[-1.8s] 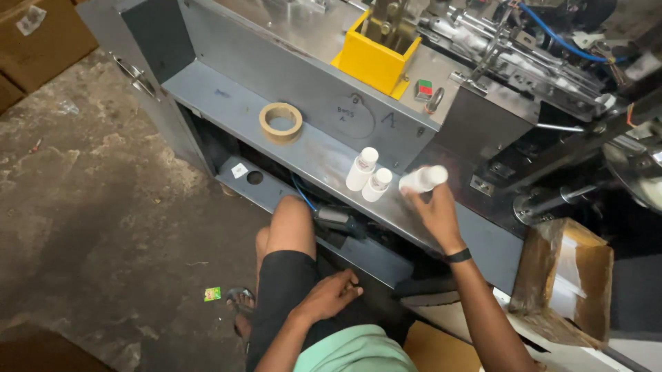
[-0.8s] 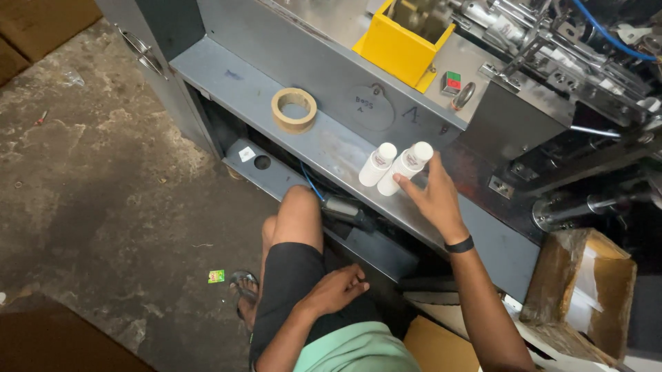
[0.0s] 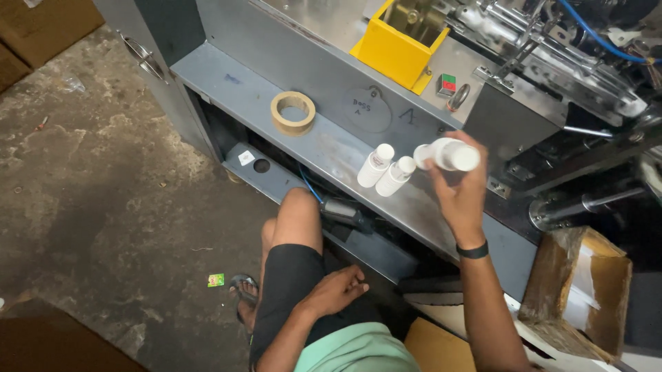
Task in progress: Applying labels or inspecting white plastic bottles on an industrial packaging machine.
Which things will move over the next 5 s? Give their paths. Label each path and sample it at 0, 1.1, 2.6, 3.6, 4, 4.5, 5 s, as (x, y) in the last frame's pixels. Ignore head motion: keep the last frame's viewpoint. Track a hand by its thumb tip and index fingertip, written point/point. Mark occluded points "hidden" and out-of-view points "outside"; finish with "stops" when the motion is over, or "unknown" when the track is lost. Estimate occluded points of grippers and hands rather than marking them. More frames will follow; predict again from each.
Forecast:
white plastic bottle: (454, 155) (454, 170) stops
right hand: (428, 163)/(459, 136) (438, 178)/(463, 171) (439, 180)/(463, 173) (440, 178)/(463, 167) (442, 177)/(462, 170) stops

